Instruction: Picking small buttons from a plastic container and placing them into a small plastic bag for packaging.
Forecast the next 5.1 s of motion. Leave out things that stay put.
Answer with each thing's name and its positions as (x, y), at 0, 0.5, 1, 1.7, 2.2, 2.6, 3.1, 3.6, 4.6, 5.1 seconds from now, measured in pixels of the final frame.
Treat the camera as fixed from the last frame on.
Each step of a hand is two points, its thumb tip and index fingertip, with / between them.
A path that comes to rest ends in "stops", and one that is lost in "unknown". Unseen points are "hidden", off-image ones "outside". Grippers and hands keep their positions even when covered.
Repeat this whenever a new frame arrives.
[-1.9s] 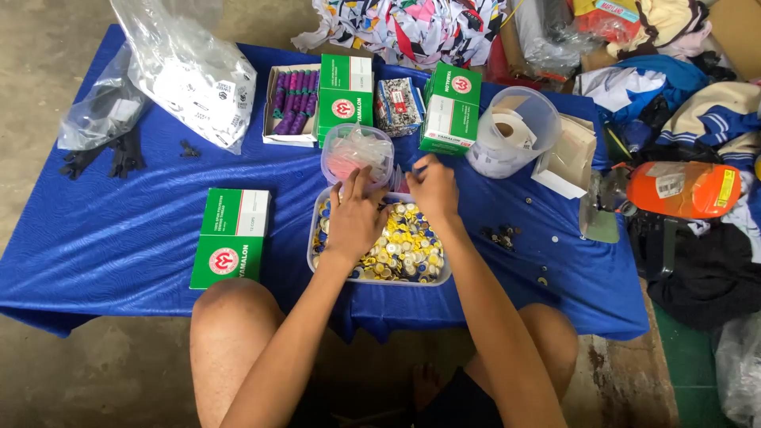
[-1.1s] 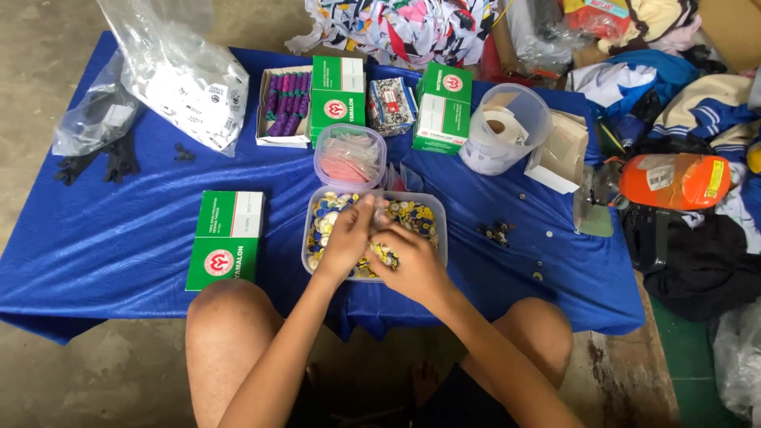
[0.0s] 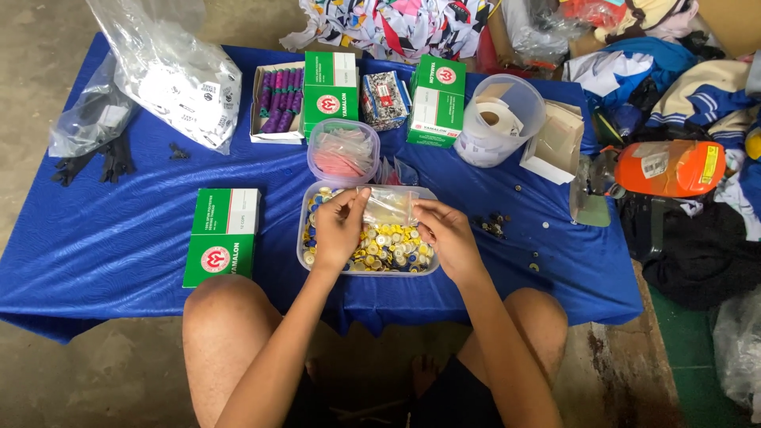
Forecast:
small clear plastic bag: (388, 207) (387, 222) (341, 196) (330, 184) (360, 214) (364, 215) (367, 215) (361, 212) (376, 225) (378, 225)
left hand: (366, 190)/(373, 209) (395, 214)/(399, 196) (364, 189)/(354, 174) (348, 180)/(337, 168) (392, 211)/(381, 205) (388, 221)/(381, 206) (390, 228)/(384, 204) (383, 223)/(376, 204) (400, 229)/(399, 218) (410, 231)/(406, 218)
right hand: (416, 213)/(411, 206) (410, 237)/(402, 226) (391, 235)/(381, 224) (325, 255)/(328, 251) (391, 221)/(392, 213) (389, 222)/(387, 213) (393, 219)/(392, 211) (387, 221)/(387, 214) (400, 214)/(400, 207) (398, 218)/(398, 209)

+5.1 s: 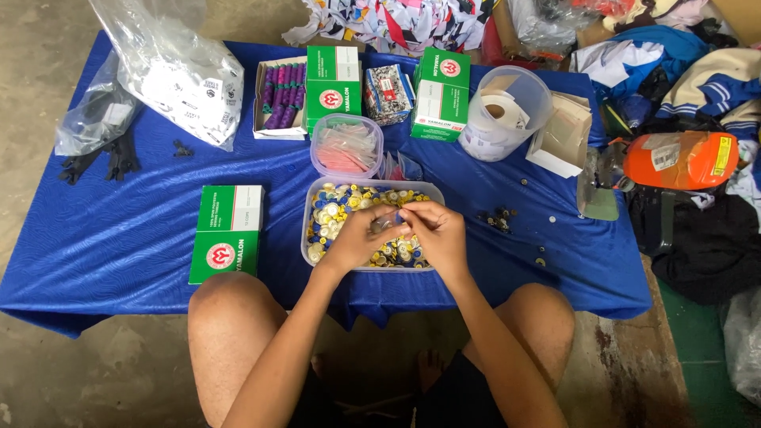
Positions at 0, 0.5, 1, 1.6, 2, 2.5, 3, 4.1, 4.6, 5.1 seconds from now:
small clear plastic bag: (382, 222) (384, 228) (360, 210) (374, 217) (364, 213) (366, 215) (365, 221) (364, 233) (363, 225) (362, 219)
handful of small blue buttons: (400, 219) hidden hidden hidden hidden hidden hidden hidden (383, 228) (388, 220)
left hand: (415, 228)/(410, 214) (412, 238)/(411, 220) (365, 176)/(381, 190) (367, 227)/(375, 215) (354, 217)/(361, 195) (372, 223)/(376, 214) (372, 230)/(379, 219) (365, 237)/(377, 232) (377, 232)/(383, 226) (388, 223)/(387, 215)
right hand: (403, 215)/(402, 206) (395, 223)/(400, 215) (412, 221)/(402, 210) (407, 221)/(406, 210) (398, 205)/(392, 188) (392, 215)/(380, 209) (394, 225)/(384, 222) (395, 235)/(385, 232) (392, 230)/(382, 221) (388, 224)/(389, 214)

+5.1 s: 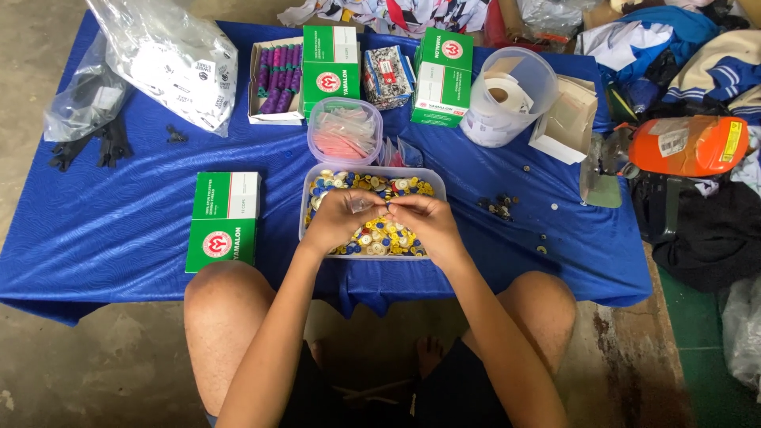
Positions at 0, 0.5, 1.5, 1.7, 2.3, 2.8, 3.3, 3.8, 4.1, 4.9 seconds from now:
small clear plastic bag: (360, 206) (358, 204) (372, 222) (370, 216) (360, 205) (359, 206) (378, 215) (383, 210) stops
handful of small blue buttons: (388, 207) (401, 204) (427, 199) (429, 203) hidden hidden (410, 218) hidden hidden hidden
left hand: (387, 210)/(386, 201) (382, 206)/(385, 198) (368, 226)/(379, 224) (368, 225)/(379, 218) (375, 207)/(381, 200) (374, 207)/(381, 201) (401, 211)/(412, 203) (380, 215)/(393, 206) (379, 214)/(391, 204) (378, 208)/(389, 202)
right hand: (388, 211)/(389, 200) (386, 214)/(384, 203) (430, 190)/(423, 186) (439, 186)/(431, 189) (412, 215)/(410, 210) (405, 209)/(404, 205) (409, 202)/(404, 207) (412, 208)/(407, 210) (408, 215)/(408, 210) (406, 199)/(399, 190)

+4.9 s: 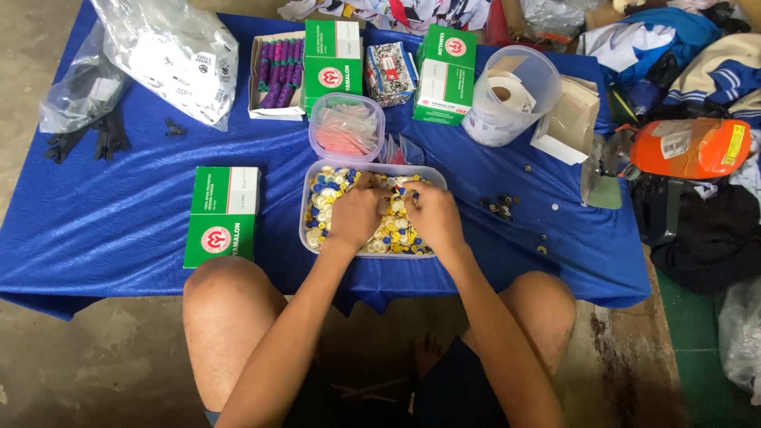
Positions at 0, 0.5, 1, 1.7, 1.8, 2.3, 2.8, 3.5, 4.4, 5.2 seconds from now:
small clear plastic bag: (383, 204) (381, 200) (387, 201) (389, 199) (390, 198) (387, 202) (377, 198) (361, 195) (379, 210) (375, 206)
left hand: (380, 206)/(391, 200) (380, 206)/(387, 196) (398, 203)/(397, 196) (387, 206)/(397, 196) (387, 205)/(396, 195) (382, 206)/(391, 201) (382, 202)/(393, 189) (385, 191)/(386, 188) (379, 214)/(381, 211) (378, 213)/(385, 206)
right hand: (408, 197)/(401, 188) (405, 198)/(405, 196) (414, 202)/(414, 201) (401, 195)/(399, 194) (399, 195)/(397, 194) (398, 205)/(393, 199) (390, 200)/(392, 192) (392, 194)/(393, 199) (398, 211)/(395, 206) (405, 203)/(403, 200)

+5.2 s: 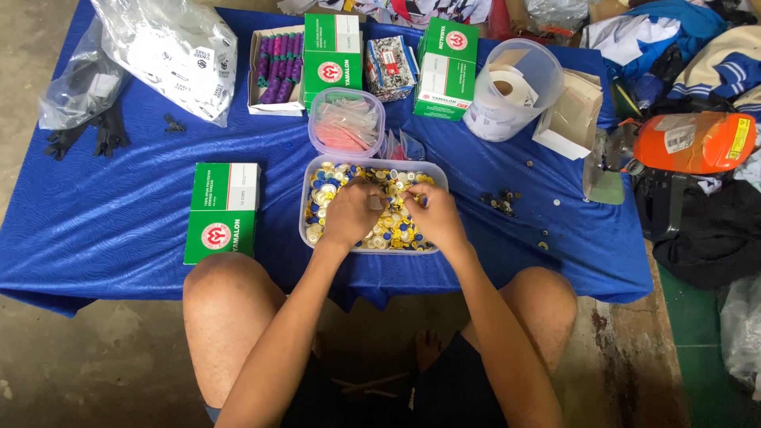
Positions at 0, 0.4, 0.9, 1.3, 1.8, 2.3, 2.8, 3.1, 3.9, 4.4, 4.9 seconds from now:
small clear plastic bag: (376, 202) (369, 195) (387, 199) (386, 199) (366, 189) (376, 205) (374, 207) (340, 220) (352, 218) (352, 202) (352, 199)
handful of small blue buttons: hidden hidden (417, 210) hidden hidden hidden (428, 193) (418, 200) (394, 216) (404, 212) (413, 209)
left hand: (379, 209)/(386, 202) (381, 202)/(381, 195) (401, 198)/(410, 180) (380, 202)/(384, 191) (371, 196)/(375, 184) (387, 208)/(391, 199) (379, 219)/(386, 203) (348, 243)/(349, 221) (356, 235)/(356, 228) (358, 209)/(360, 204) (358, 203)/(363, 201)
right hand: (406, 198)/(404, 196) (399, 206)/(395, 205) (413, 185)/(409, 192) (415, 189)/(401, 183) (404, 197)/(406, 190) (403, 184)/(401, 191) (429, 179)/(427, 185) (417, 190)/(407, 185) (379, 224)/(382, 215) (376, 220)/(377, 214) (414, 195)/(411, 203)

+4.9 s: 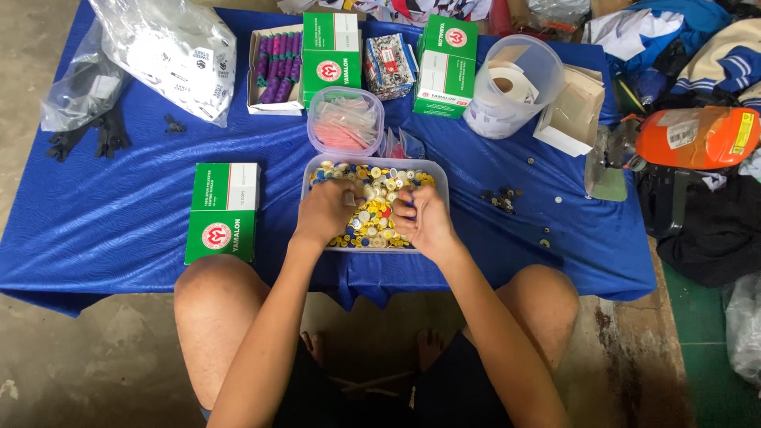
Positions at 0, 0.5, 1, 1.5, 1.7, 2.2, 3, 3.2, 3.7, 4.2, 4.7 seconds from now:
small clear plastic bag: (350, 197) (348, 190) (361, 217) (377, 206) (358, 202) (350, 221) (337, 223) (346, 220) (357, 205) (373, 216) (363, 208)
left hand: (356, 201)/(361, 200) (372, 189)/(376, 181) (372, 225)/(380, 214) (372, 225)/(385, 215) (354, 209)/(365, 194) (353, 239)/(351, 214) (329, 229)/(336, 217) (342, 226)/(344, 216) (365, 213)/(372, 203) (378, 223)/(379, 221) (373, 216)/(380, 210)
right hand: (412, 193)/(409, 201) (397, 191)/(379, 191) (419, 180)/(426, 193) (427, 222)/(435, 228) (419, 224)/(423, 235) (380, 239)/(399, 240) (393, 221)/(394, 216) (393, 216)/(400, 209) (402, 211)/(406, 205) (396, 229)/(398, 219) (393, 221)/(395, 212)

